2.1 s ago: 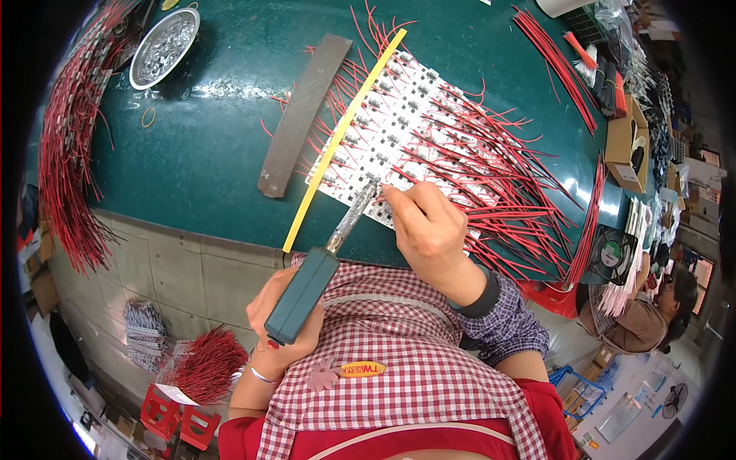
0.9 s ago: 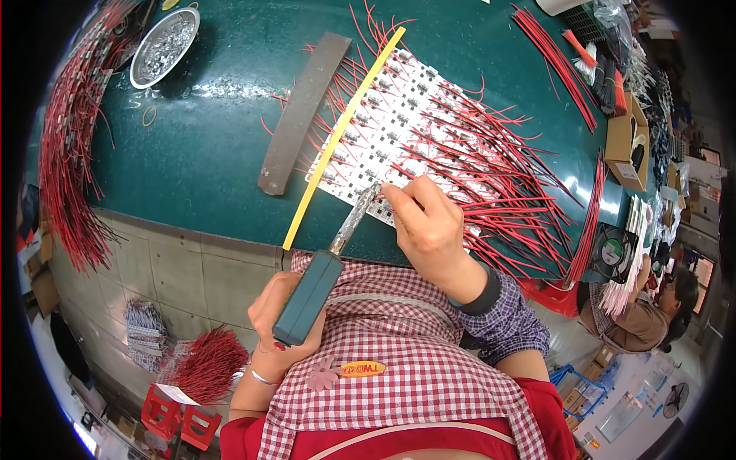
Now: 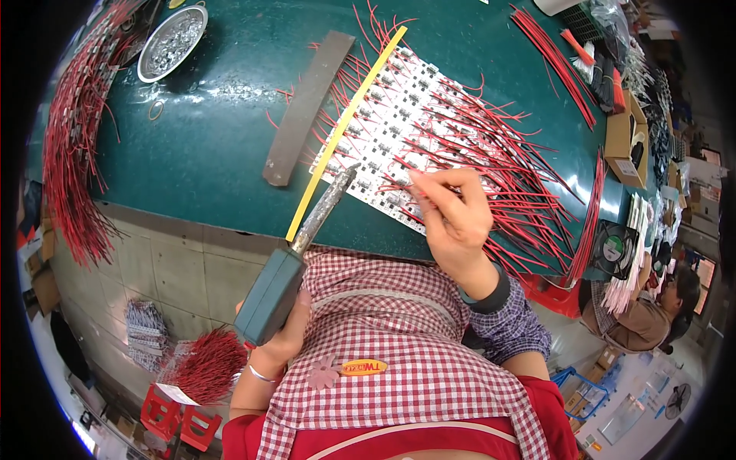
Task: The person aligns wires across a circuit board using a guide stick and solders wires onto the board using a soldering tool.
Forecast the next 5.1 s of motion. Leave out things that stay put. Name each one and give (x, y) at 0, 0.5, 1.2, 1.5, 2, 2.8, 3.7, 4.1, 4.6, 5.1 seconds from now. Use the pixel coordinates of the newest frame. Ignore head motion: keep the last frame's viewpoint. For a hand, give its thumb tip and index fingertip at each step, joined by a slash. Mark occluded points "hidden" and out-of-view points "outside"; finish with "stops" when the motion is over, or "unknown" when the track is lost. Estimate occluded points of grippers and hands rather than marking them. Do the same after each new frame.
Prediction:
teal soldering gun: (281, 274) (282, 279) (301, 280) (305, 277) (298, 288) (303, 278) (279, 289) (289, 286) (297, 283) (306, 282)
small bundle of red and black wires: (506, 207) (487, 215) (484, 217) (483, 217) (481, 217) (482, 209) stops
left hand: (305, 297)/(294, 281) (302, 297)/(293, 280) (309, 298)/(305, 284) (308, 301)/(305, 289) (305, 302)/(306, 291) (308, 299)/(307, 286) (300, 301)/(297, 292) (308, 300)/(301, 283) (307, 301)/(305, 287) (312, 303)/(308, 291)
right hand: (419, 194)/(416, 171) (398, 212)/(386, 184) (396, 213)/(385, 195) (394, 215)/(385, 196) (396, 217)/(385, 196) (401, 209)/(382, 192) (394, 214)/(385, 195) stops

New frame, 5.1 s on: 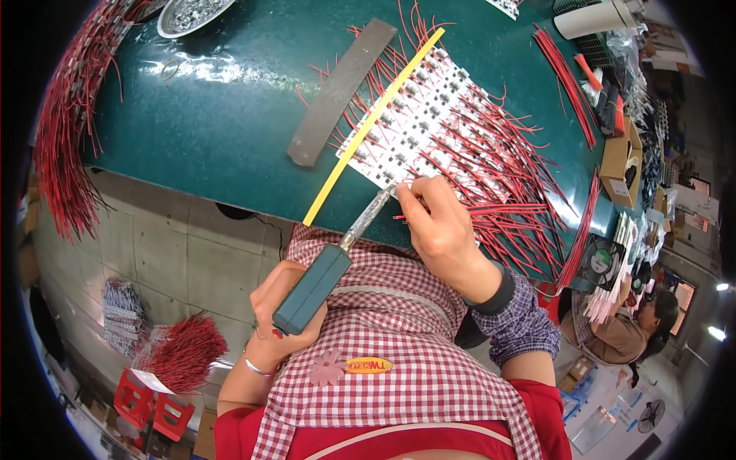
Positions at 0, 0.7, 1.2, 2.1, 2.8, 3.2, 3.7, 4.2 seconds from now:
teal soldering gun: (323, 270) (231, 235) (226, 89) (204, 71) (161, 100) (218, 64) stops
yellow guide stick: (367, 124) (367, 124) (367, 124) (367, 124) (367, 124) (367, 124) (326, 124) (297, 201)
flat gray-brown metal bar: (338, 91) (338, 91) (338, 91) (339, 86) (304, 72) stops
small bundle of red and black wires: (488, 209) (487, 207) (600, 113) (556, 94) stops
left hand: (317, 293)/(315, 280) (264, 274)/(242, 233) (228, 122)/(239, 113) (211, 93)/(206, 118) (165, 122)/(168, 142) (221, 101)/(197, 113) (275, 233)/(279, 227) (249, 308)/(257, 315)
right hand: (410, 213)/(404, 187) (413, 209)/(399, 183) (592, 103)/(599, 74) (374, 109)/(352, 83) (319, 85)/(282, 74) (401, 103)/(383, 89) (413, 102)/(403, 74) (410, 117)/(414, 75)

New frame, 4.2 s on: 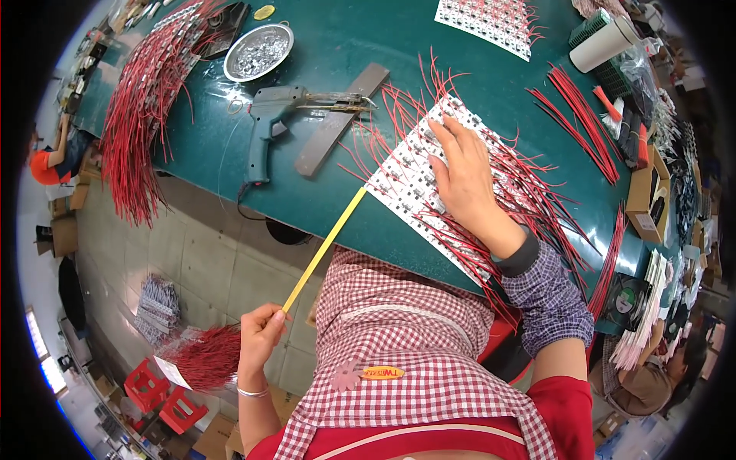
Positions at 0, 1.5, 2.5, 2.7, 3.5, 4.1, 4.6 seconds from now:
yellow guide stick: (337, 228) (372, 187) (400, 150) (408, 142) (415, 135) (426, 145) (434, 151)
left hand: (282, 311)/(288, 319) (316, 262)/(321, 255) (345, 217)/(351, 198) (352, 203)/(357, 185) (356, 201)/(363, 179) (362, 215)/(372, 186) (365, 229)/(389, 194)
right hand: (435, 159)/(434, 123) (435, 159)/(437, 122) (449, 161)/(444, 122) (445, 161)/(444, 122) (446, 166)/(441, 137) (481, 138)/(477, 116) (479, 116)/(463, 109)

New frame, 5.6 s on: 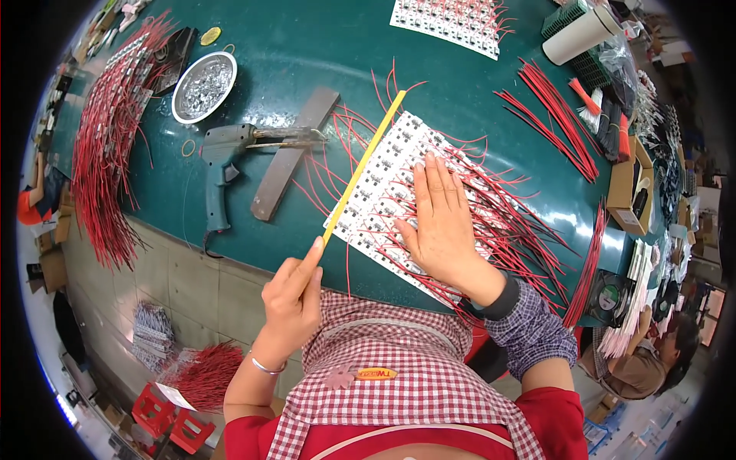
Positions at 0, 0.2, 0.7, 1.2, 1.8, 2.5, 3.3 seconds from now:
teal soldering gun: (227, 141) (227, 141) (227, 141) (227, 141) (227, 146) (172, 195) (339, 168)
yellow guide stick: (362, 164) (346, 141) (330, 163) stops
small bundle of red and black wires: (545, 131) (545, 131) (545, 131) (555, 126) (566, 117) (527, 142) (502, 173)
left hand: (317, 271)/(322, 237) (307, 240)/(314, 204) (365, 267)/(382, 234) (277, 225)/(275, 209) (220, 193)/(199, 184) (201, 237)/(202, 201) (348, 227)/(332, 202)
right hand: (399, 221)/(422, 167) (404, 221)/(419, 169) (417, 225)/(425, 173) (532, 109)/(532, 91) (551, 105)/(547, 88) (460, 121)/(458, 108) (445, 158)/(436, 141)

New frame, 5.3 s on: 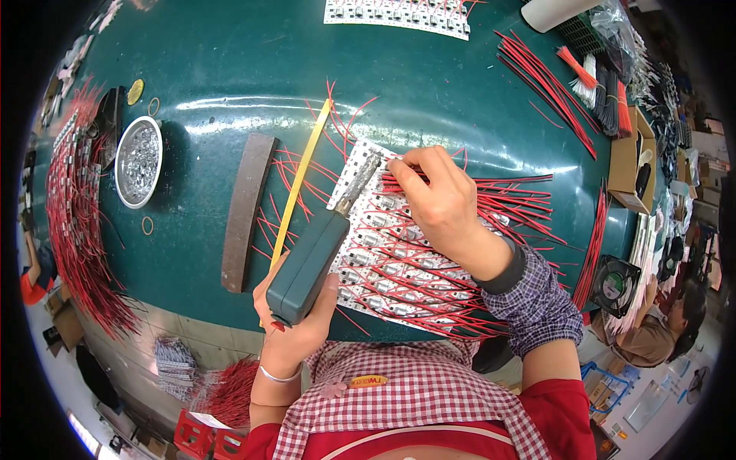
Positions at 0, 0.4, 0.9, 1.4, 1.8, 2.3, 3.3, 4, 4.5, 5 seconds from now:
teal soldering gun: (320, 244) (325, 243) (288, 254) (280, 259) (307, 261) (293, 257) (316, 258) (307, 266) (320, 262) (298, 274)
small bundle of red and black wires: (483, 193) (483, 193) (482, 192) (482, 201) (479, 209) (482, 208) (477, 206) stops
left hand: (330, 278)/(319, 260) (331, 276)/(323, 262) (316, 289)/(301, 267) (304, 293)/(283, 265) (324, 292)/(311, 276) (315, 292)/(298, 266) (329, 291)/(316, 273) (323, 297)/(313, 283) (327, 295)/(319, 281) (319, 305)/(308, 288)
right hand: (410, 179)/(397, 163) (409, 181)/(396, 163) (407, 183)/(395, 164) (417, 193)/(389, 164) (413, 199)/(387, 177) (411, 196)/(393, 174) (413, 205)/(389, 181) stops

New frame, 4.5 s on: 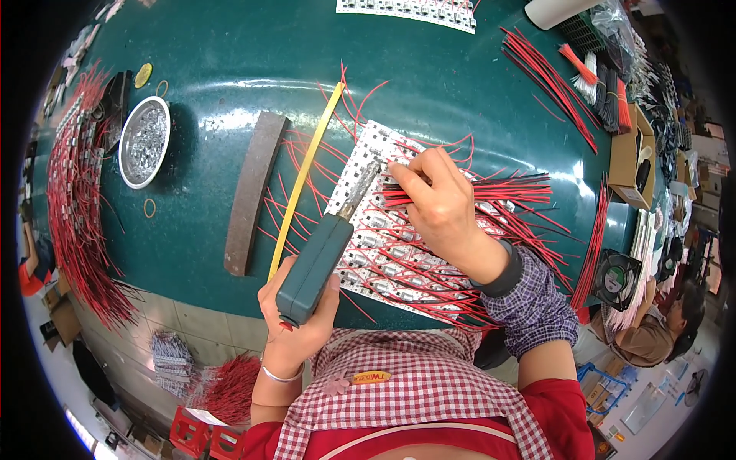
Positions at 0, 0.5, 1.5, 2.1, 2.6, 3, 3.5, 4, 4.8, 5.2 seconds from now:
teal soldering gun: (325, 245) (303, 258) (303, 258) (317, 258) (322, 257) (314, 264) (322, 262) (295, 271) stops
small bundle of red and black wires: (481, 190) (479, 190) (478, 205) (475, 204) (475, 203) (474, 203) (472, 203) (472, 204) (475, 213) (474, 216)
left hand: (332, 279)/(325, 265) (324, 290)/(312, 273) (321, 291)/(308, 274) (325, 293)/(317, 277) (325, 292)/(318, 279) (322, 298)/(314, 283) (326, 298)/(317, 287) (316, 303)/(306, 292) (314, 305)/(301, 288) (312, 309)/(296, 279)
right hand: (417, 191)/(394, 165) (415, 189)/(393, 166) (418, 204)/(386, 170) (404, 202)/(389, 184) (409, 207)/(387, 182) (400, 203)/(391, 183) (395, 204)/(389, 184) (399, 206)/(389, 186) (408, 218)/(380, 188) (412, 224)/(377, 193)

